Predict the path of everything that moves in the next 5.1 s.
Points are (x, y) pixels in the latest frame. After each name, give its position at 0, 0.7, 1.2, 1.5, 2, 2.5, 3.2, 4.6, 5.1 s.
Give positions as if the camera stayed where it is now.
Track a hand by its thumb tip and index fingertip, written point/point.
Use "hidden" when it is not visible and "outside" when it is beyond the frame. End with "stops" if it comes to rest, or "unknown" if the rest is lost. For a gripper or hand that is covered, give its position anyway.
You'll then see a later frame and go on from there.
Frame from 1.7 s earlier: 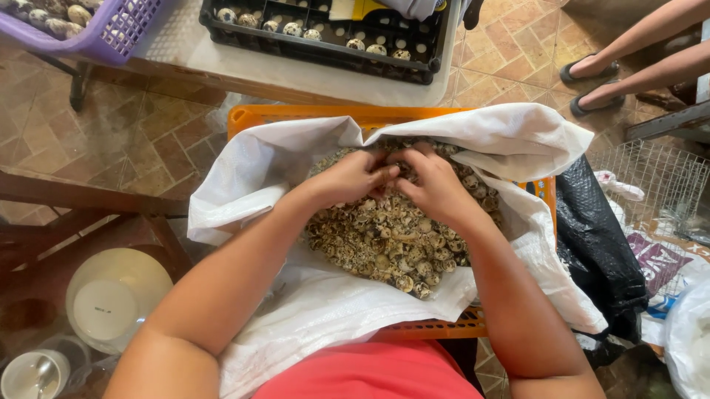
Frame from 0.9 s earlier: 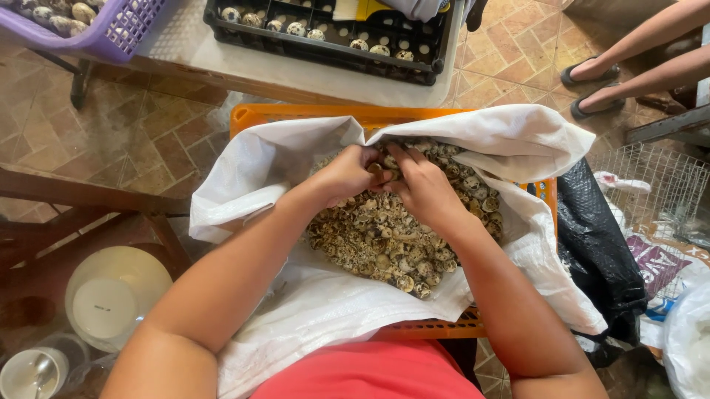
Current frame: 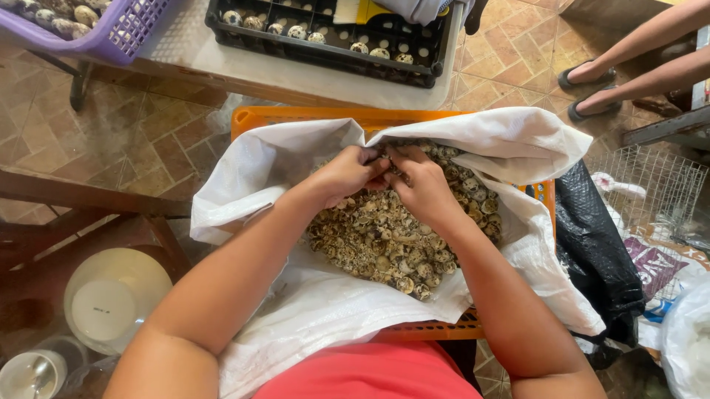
left hand: (391, 159)/(394, 166) (380, 171)/(375, 188) (388, 157)/(391, 171) (390, 169)/(394, 168) (393, 161)/(391, 174) (377, 173)/(384, 165) (384, 177)/(390, 169) (378, 161)/(380, 173) (386, 172)/(390, 170)
right hand: (389, 167)/(387, 151) (373, 182)/(394, 191) (394, 181)/(402, 186) (389, 174)/(404, 170) (417, 171)/(410, 173) (450, 190)/(449, 187) (427, 182)/(426, 173) (431, 172)/(426, 164) (426, 164)/(423, 159)

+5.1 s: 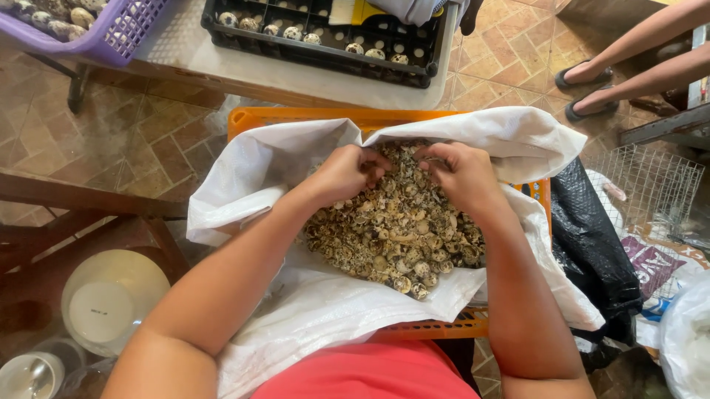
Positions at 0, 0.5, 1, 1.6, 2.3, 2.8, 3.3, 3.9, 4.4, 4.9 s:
left hand: (382, 172)/(387, 170) (372, 220)/(391, 191) (364, 198)/(376, 186) (379, 187)/(368, 193) (376, 195)/(378, 192) (368, 202)/(370, 206) (367, 191)/(373, 191) (379, 184)/(381, 182) stops
right hand: (422, 164)/(419, 158) (415, 147)/(432, 176) (409, 194)/(401, 182) (413, 164)/(425, 175) (415, 209)/(416, 207) (426, 229)/(419, 213) (400, 189)/(396, 179) (399, 176)/(398, 177) (403, 168)/(396, 189) (392, 185)/(386, 172)

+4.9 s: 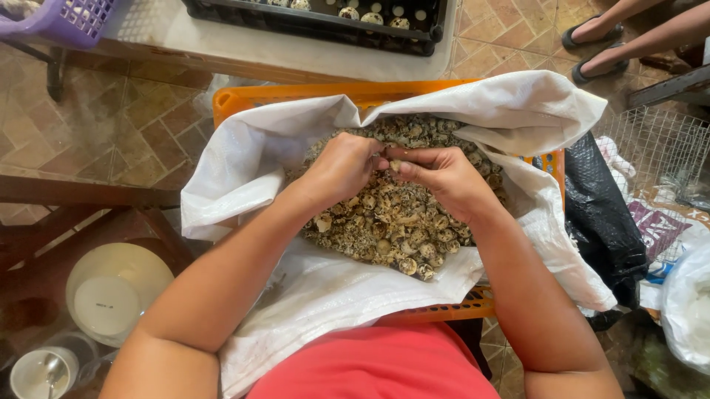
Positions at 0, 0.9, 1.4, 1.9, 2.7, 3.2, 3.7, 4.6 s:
left hand: (384, 162)/(379, 162) (373, 156)/(381, 161) (386, 161)/(383, 168) (389, 208)/(414, 183) (374, 190)/(391, 178) (363, 185)/(371, 178) (375, 170)/(383, 163) (395, 174)/(391, 156)
right hand: (397, 165)/(390, 150) (408, 152)/(397, 147) (402, 158)/(402, 166) (447, 174)/(451, 142) (457, 176)/(461, 159) (426, 162)/(429, 150) (397, 156)/(387, 145) (404, 159)/(404, 150)

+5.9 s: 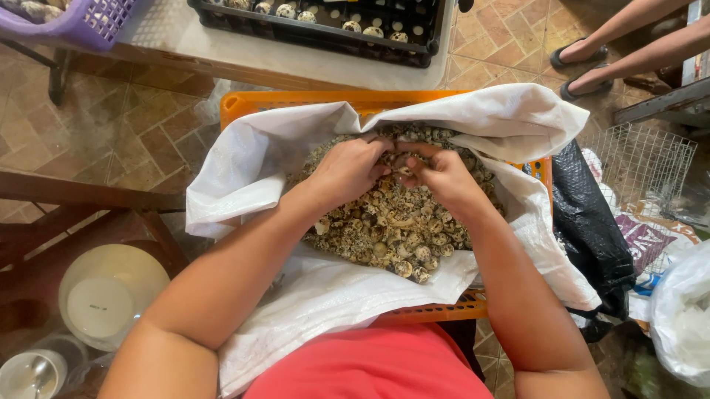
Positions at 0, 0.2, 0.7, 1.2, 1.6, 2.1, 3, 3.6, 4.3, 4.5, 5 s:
left hand: (387, 169)/(386, 149) (387, 172)/(385, 152) (386, 167)/(385, 153) (382, 167)/(382, 155) (376, 169)/(373, 154) (361, 166)/(378, 135) (394, 167)/(404, 149) (399, 174)/(403, 160) (382, 169)/(381, 168) (381, 166)/(380, 170) (389, 153)/(388, 158)
right hand: (408, 159)/(397, 148) (415, 153)/(404, 152) (423, 147)/(411, 140) (427, 149)/(423, 163) (453, 161)/(455, 142) (473, 164)/(465, 147) (434, 180)/(425, 165) (423, 166)/(415, 146) (408, 161)/(400, 156) (407, 164)/(399, 161) (404, 152)/(396, 142)

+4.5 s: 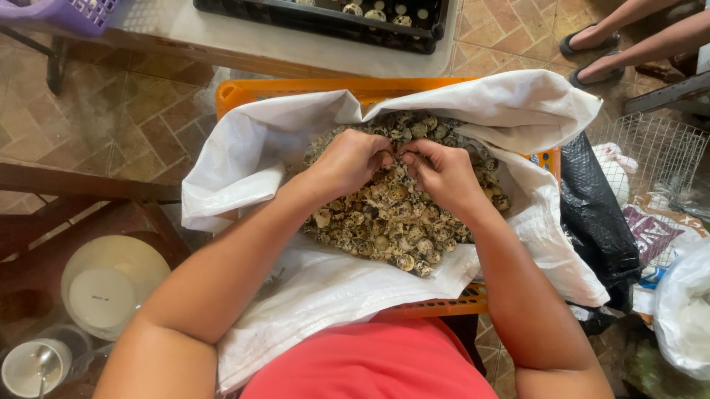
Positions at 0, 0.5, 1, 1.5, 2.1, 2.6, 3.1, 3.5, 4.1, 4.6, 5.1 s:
left hand: (383, 157)/(382, 161) (392, 144)/(390, 148) (386, 153)/(388, 147) (382, 146)/(383, 149) (383, 160)/(392, 147) (388, 163)/(395, 148) (401, 164)/(393, 150) (388, 157)/(382, 151) (377, 156)/(372, 155) (369, 162)/(375, 162) (389, 149)/(393, 143)
right hand: (410, 155)/(402, 152) (407, 142)/(399, 131) (410, 148)/(406, 144) (402, 147)/(401, 152) (410, 150)/(398, 143) (402, 165)/(404, 158) (405, 153)/(408, 144) (424, 134)/(423, 123) (401, 150)/(401, 142) (408, 140)/(402, 148) (405, 152)/(397, 135)

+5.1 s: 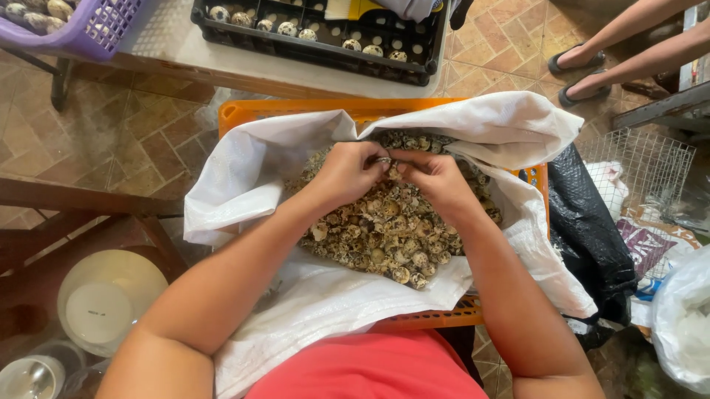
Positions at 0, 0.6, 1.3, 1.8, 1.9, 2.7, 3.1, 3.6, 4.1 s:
small quail eggshell piece: (387, 162) (404, 159) (395, 172) (397, 169) (397, 167) hidden hidden hidden hidden
left hand: (384, 165)/(388, 159) (388, 157)/(396, 164) (393, 174)/(394, 168) (397, 171)/(388, 167) (397, 169)/(387, 167) (384, 198)/(388, 185) (395, 178)/(398, 181) (376, 166)/(381, 169) (377, 153)/(394, 156)
right hand: (399, 168)/(392, 152) (411, 148)/(400, 143) (398, 167)/(399, 159) (396, 174)/(391, 165) (394, 176)/(393, 167) (418, 239)/(409, 212) (404, 180)/(402, 181) (401, 164)/(396, 173) (401, 163)/(396, 154)

